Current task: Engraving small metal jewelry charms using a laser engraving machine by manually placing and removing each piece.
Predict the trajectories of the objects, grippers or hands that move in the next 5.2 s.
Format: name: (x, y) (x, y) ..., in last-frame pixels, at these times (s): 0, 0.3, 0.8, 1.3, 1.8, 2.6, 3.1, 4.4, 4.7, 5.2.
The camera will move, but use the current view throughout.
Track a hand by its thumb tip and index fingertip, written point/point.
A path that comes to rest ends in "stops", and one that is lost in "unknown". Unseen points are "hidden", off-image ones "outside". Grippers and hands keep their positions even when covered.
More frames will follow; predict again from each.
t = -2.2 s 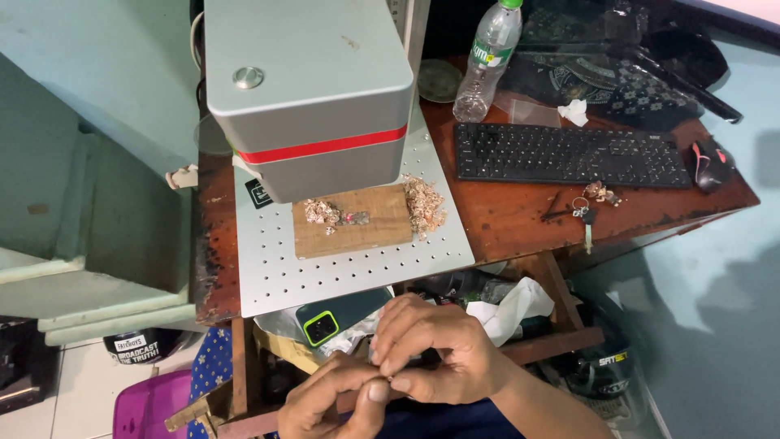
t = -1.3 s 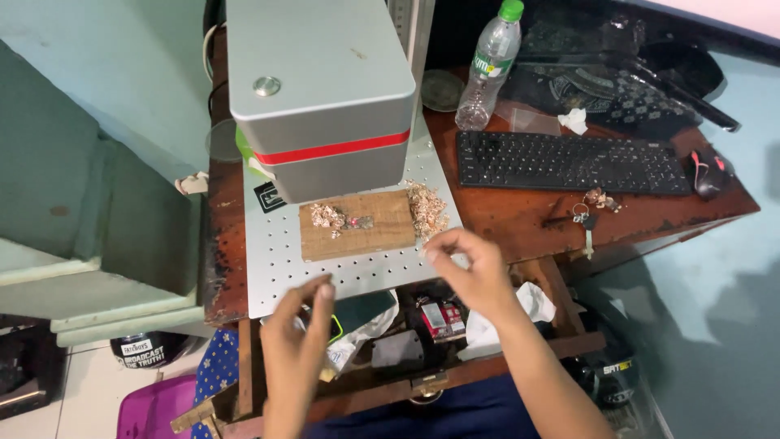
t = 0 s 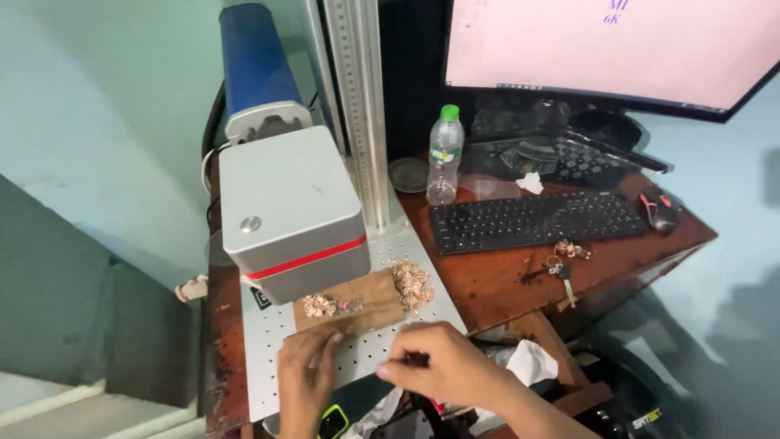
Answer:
small rose-gold charm: hidden (358, 350) (361, 349) (351, 334) (350, 325) (341, 307) stops
left hand: (339, 340)/(344, 332) (355, 354)/(362, 348) (363, 356)/(371, 351) (354, 347)/(354, 333) (355, 343)/(342, 318) (321, 336)/(325, 327) (309, 332)/(316, 332) (291, 331)/(298, 326) (320, 356)/(287, 327) (321, 355)/(294, 329)
right hand: (383, 369)/(399, 377) (362, 355)/(354, 336) (363, 352)/(359, 354) (354, 339)/(348, 333) (356, 326)/(354, 332) (347, 310)/(344, 309) (347, 309)/(348, 308) (342, 303)/(344, 294) (395, 330)/(390, 287) (391, 330)/(393, 298)

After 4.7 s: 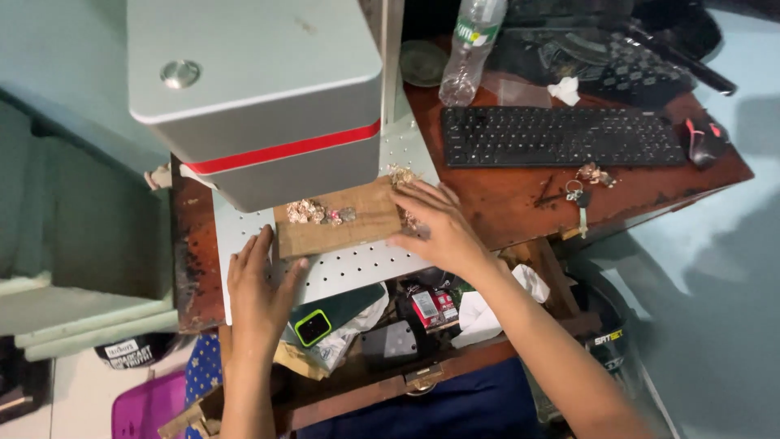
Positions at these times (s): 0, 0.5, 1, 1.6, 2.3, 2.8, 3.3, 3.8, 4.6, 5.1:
small rose-gold charm: (335, 217) (335, 217) (335, 217) (335, 217) (335, 217) (335, 217) (335, 217) (335, 217) (334, 212) (393, 207)
left hand: (305, 264)/(267, 230) (305, 261)/(275, 232) (301, 258)/(272, 232) (296, 255)/(270, 226) (294, 251)/(266, 229) (296, 250)/(269, 226) (296, 252)/(268, 227) (301, 257)/(263, 227) (298, 257)/(271, 226) (278, 269)/(280, 256)
right hand: (390, 243)/(388, 196) (386, 243)/(390, 208) (385, 243)/(389, 210) (385, 246)/(389, 213) (385, 248)/(388, 223) (387, 244)/(388, 219) (387, 244)/(388, 218) (391, 250)/(397, 210) (331, 210)/(335, 208) (379, 203)/(372, 195)

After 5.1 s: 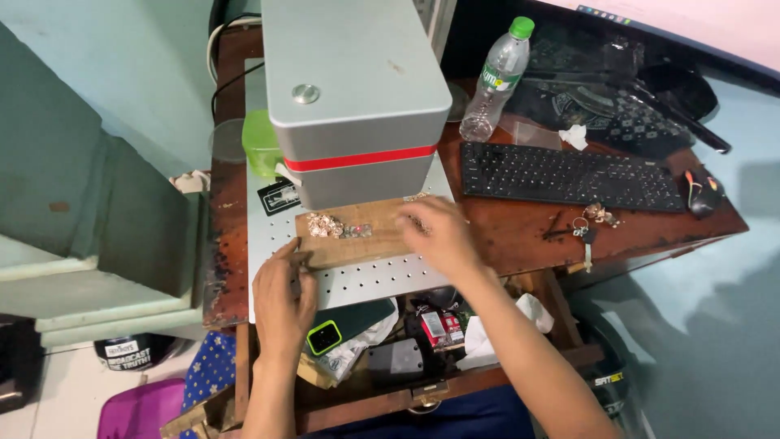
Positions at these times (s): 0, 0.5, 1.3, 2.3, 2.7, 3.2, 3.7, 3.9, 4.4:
small rose-gold charm: (417, 226) (471, 226) stops
small rose-gold charm: hidden (323, 243) (360, 268) (371, 319) (383, 339) (387, 323) (365, 291) (360, 257) (359, 227)
left hand: (303, 275)/(305, 263) (314, 264)/(308, 238) (357, 279)/(364, 269) (374, 324)/(376, 330) (376, 339)/(381, 346) (374, 333)/(377, 336) (362, 303)/(362, 290) (325, 296)/(324, 283) (318, 301)/(324, 289)
right hand: (402, 222)/(397, 214) (329, 247)/(326, 240) (363, 266)/(356, 257) (382, 323)/(376, 317) (389, 329)/(385, 329) (392, 323)/(388, 318) (370, 297)/(370, 292) (364, 260)/(364, 259) (359, 233)/(367, 243)

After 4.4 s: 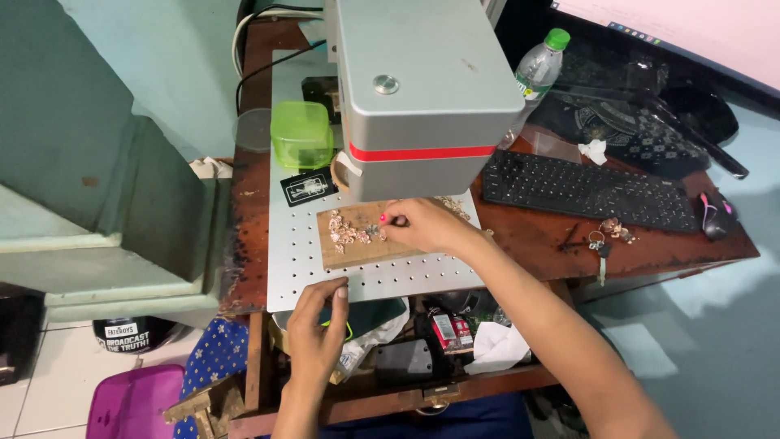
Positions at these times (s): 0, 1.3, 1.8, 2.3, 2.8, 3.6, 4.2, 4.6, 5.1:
left hand: (342, 294)/(347, 283) (346, 294)/(351, 286) (347, 276)/(317, 236) (343, 263)/(318, 234) (343, 262)/(319, 233) (344, 261)/(317, 233) (343, 261)/(319, 234) (345, 263)/(319, 233) (339, 266)/(311, 231)
right hand: (385, 230)/(392, 240) (383, 221)/(384, 228) (428, 258)/(428, 218) (425, 256)/(422, 228) (424, 255)/(422, 227) (425, 255)/(424, 230) (425, 255)/(425, 232) (427, 254)/(426, 232) (494, 234)/(493, 215)

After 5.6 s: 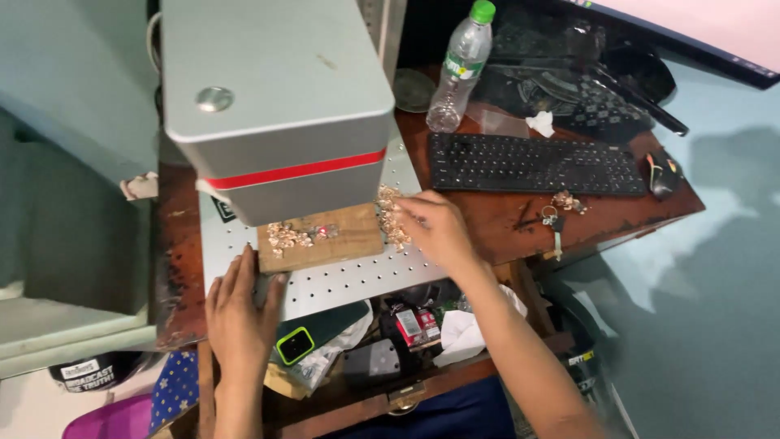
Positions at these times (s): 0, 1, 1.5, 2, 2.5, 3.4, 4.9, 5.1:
small rose-gold charm: (322, 232) (341, 366) (358, 398) (377, 435) outside outside hidden hidden
left hand: (282, 280)/(247, 249) (339, 390)/(341, 364) (356, 406)/(357, 400) (374, 429)/(376, 429) outside/(394, 436) outside (318, 269)/(303, 244) (327, 282)/(311, 255)
right hand: (399, 217)/(395, 197) (338, 384)/(335, 376) (365, 415)/(359, 404) (375, 437)/(374, 426) outside/(386, 430) (409, 435)/(403, 429) (358, 249)/(348, 235) (341, 283)/(328, 271)

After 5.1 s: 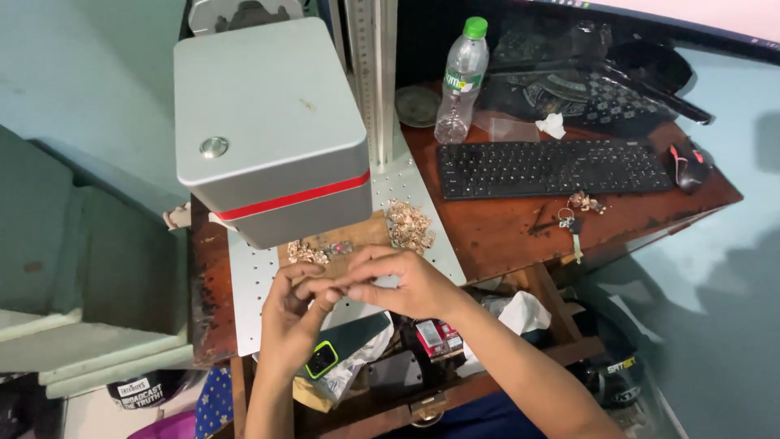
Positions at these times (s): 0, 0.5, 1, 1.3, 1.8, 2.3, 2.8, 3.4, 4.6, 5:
small rose-gold charm: (338, 289) (359, 349) (366, 351) (357, 325) (340, 272) (332, 248) (331, 248) (332, 248) stops
left hand: (339, 296)/(323, 271) (357, 354)/(345, 321) (362, 348)/(343, 323) (356, 332)/(327, 325) (302, 302)/(283, 280) (251, 320)/(247, 307) (252, 322)/(251, 308) (260, 320)/(256, 305) (299, 294)/(275, 269) (299, 296)/(275, 271)
right hand: (350, 297)/(338, 285) (364, 349)/(358, 344) (371, 345)/(366, 341) (363, 328)/(361, 321) (341, 273)/(344, 269) (337, 246)/(336, 251) (335, 236)/(337, 240) (333, 246)/(334, 243) (387, 270)/(381, 246) (388, 270)/(382, 247)

